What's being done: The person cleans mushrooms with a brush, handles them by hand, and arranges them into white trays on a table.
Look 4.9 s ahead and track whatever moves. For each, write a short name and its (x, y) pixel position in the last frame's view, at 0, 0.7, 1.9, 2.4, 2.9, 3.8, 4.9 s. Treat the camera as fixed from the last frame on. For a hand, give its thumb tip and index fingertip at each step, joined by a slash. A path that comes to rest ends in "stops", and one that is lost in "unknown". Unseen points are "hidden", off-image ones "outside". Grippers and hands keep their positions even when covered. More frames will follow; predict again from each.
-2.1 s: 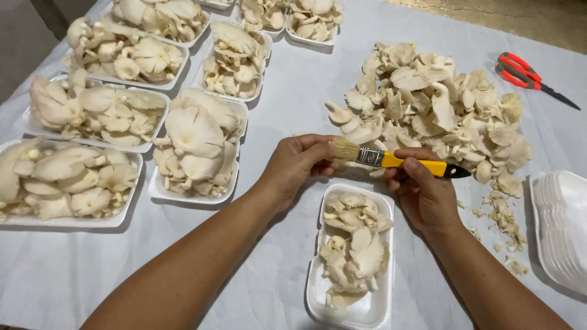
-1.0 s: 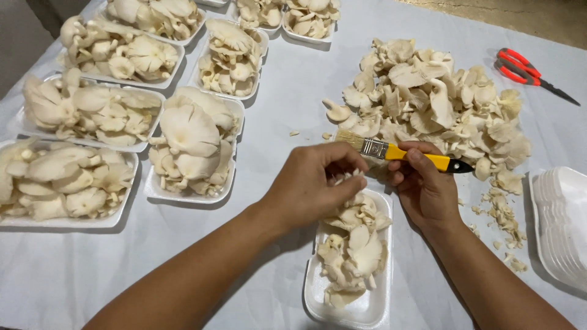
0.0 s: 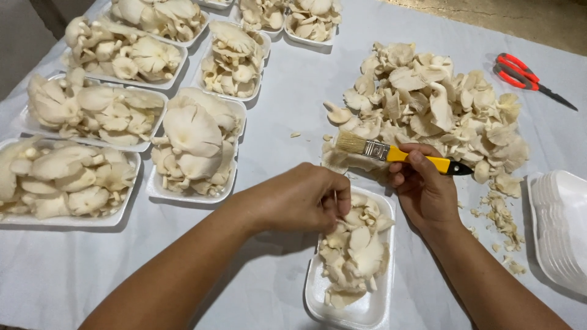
yellow-handled paintbrush: (401, 155) (405, 154) (394, 159) (393, 161) (394, 161) (384, 162) (386, 164)
small white oyster mushroom: hidden (336, 170) (328, 150) (325, 151) (327, 154) (321, 152) (325, 139)
left hand: (332, 225)/(341, 222) (330, 165)/(335, 157) (337, 156)/(345, 133) (337, 159)/(349, 139) (333, 155)/(344, 137) (329, 130)/(340, 129) (317, 127)/(327, 121)
right hand: (414, 153)/(405, 147) (421, 154)/(411, 148) (407, 159)/(398, 152) (406, 161)/(398, 153) (407, 160)/(399, 153) (404, 164)/(392, 151) (404, 167)/(393, 156)

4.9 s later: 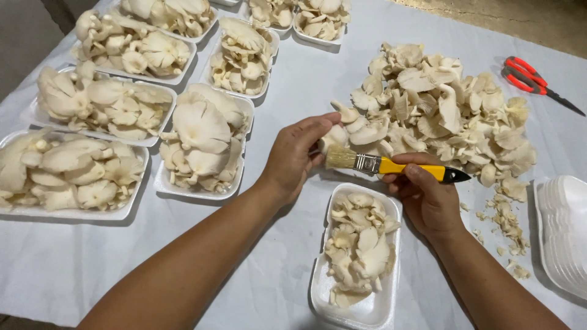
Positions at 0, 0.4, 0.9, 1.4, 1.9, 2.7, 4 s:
yellow-handled paintbrush: (393, 166) (397, 161) (399, 161) (408, 154) stops
small white oyster mushroom: (333, 139) (332, 150) (329, 146) (331, 144) (317, 141) (369, 200) hidden
left hand: (326, 127)/(335, 122) (332, 132)/(343, 129) (329, 120)/(340, 117) (324, 116)/(339, 116) (324, 151)/(341, 128) (365, 201)/(373, 197) (338, 146)/(346, 134)
right hand: (411, 170)/(400, 158) (416, 166)/(405, 153) (419, 165)/(408, 152) (429, 161)/(418, 147) stops

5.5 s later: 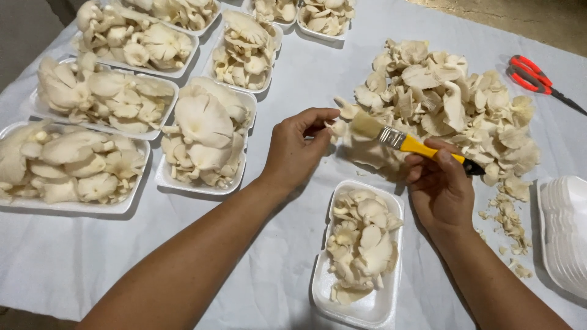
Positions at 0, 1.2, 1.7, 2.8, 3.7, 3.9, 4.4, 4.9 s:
yellow-handled paintbrush: (415, 147) (409, 150) (408, 150) (415, 151) (435, 145) (434, 144) (432, 146) (420, 158)
tiny oyster mushroom: (338, 128) (338, 137) (337, 129) (362, 204) hidden hidden hidden hidden
oyster mushroom with curled cap: (348, 110) (348, 110) (348, 110) (348, 110) (348, 110) (353, 112) (353, 123) (352, 148)
left hand: (328, 131)/(339, 115) (333, 138)/(346, 122) (329, 135)/(339, 120) (362, 208)/(352, 203) (328, 143)/(330, 125) (336, 111)/(347, 95) (343, 128)/(349, 115) (343, 154)/(361, 136)
right hand: (444, 154)/(432, 142) (440, 156)/(425, 146) (439, 155)/(425, 145) (445, 154)/(431, 145) (470, 149)/(451, 142) (468, 150)/(449, 142) (467, 148)/(446, 143) (451, 151)/(432, 149)

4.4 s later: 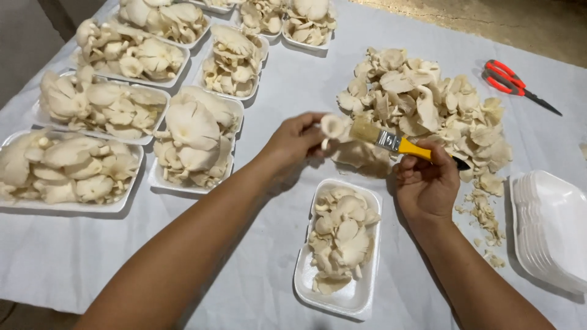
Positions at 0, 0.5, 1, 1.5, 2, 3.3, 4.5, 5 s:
yellow-handled paintbrush: (409, 148) (399, 159) (388, 161) (384, 158) (388, 158) (417, 144) (475, 151) (434, 146)
oyster mushroom with curled cap: (332, 127) (333, 150) (332, 150) (326, 150) (328, 147) (364, 271) stops
oyster mushroom cluster: (363, 154) (363, 154) (363, 154) (363, 154) (363, 154) (363, 154) (340, 135) (339, 138)
left hand: (324, 132)/(330, 120) (324, 156)/(341, 139) (322, 157)/(338, 144) (322, 159)/(339, 151) (319, 156)/(335, 131) (352, 192)/(356, 206) (378, 173)/(386, 162) (338, 146)/(337, 97)
right hand: (440, 149)/(421, 144) (426, 151)/(409, 150) (418, 156)/(402, 153) (417, 156)/(400, 150) (419, 156)/(402, 151) (443, 145)/(429, 144) (510, 162)/(488, 153) (468, 151)/(448, 145)

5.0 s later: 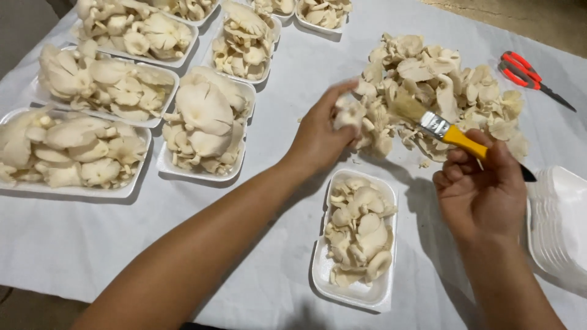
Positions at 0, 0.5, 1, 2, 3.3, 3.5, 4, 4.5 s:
yellow-handled paintbrush: (457, 137) (444, 141) (411, 152) (436, 137) (400, 158) (424, 143) (433, 139) (433, 139)
oyster mushroom cluster: (365, 124) (353, 118) stops
round-capped oyster mushroom: (346, 116) (338, 131) (337, 132) (344, 131) (343, 132) (342, 131) (372, 173) (407, 253)
left hand: (356, 134)/(356, 82) (341, 126)/(338, 116) (336, 124)/(340, 121) (332, 113)/(353, 115) (334, 111)/(359, 119) (339, 114)/(356, 118) (387, 184)/(401, 171) (410, 264)/(423, 248)
right hand: (494, 142)/(472, 136) (491, 150)/(467, 145) (450, 157)/(439, 148) (478, 154)/(466, 147) (444, 167)/(433, 160) (466, 156)/(456, 151) (471, 151)/(463, 147) (471, 152)/(464, 148)

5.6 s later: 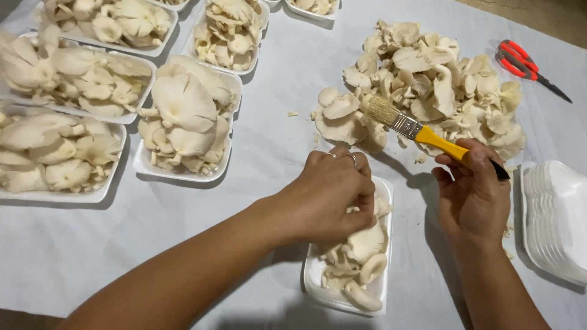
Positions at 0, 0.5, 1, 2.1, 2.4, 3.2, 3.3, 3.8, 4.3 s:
yellow-handled paintbrush: (430, 137) (431, 136) (433, 137) (444, 134) (419, 141) (422, 140) (446, 131) (416, 142) (407, 146)
broad-capped oyster mushroom: (341, 107) (341, 107) (341, 107) (344, 109) (334, 120) (355, 129) (347, 123) stops
left hand: (371, 215)/(362, 219) (376, 213)/(365, 214) (371, 310)/(380, 299) (343, 136)/(352, 108) (328, 118)/(338, 103) (345, 129)/(354, 118) (341, 126)/(344, 119) (335, 110)/(349, 116) (325, 100)/(351, 117)
right hand: (473, 149)/(463, 144) (472, 149)/(464, 144) (477, 149)/(465, 144) (486, 148)/(476, 144) (466, 152)/(452, 146) (469, 150)/(455, 146) (487, 151)/(475, 143) (463, 152)/(449, 146) (452, 157)/(439, 149)

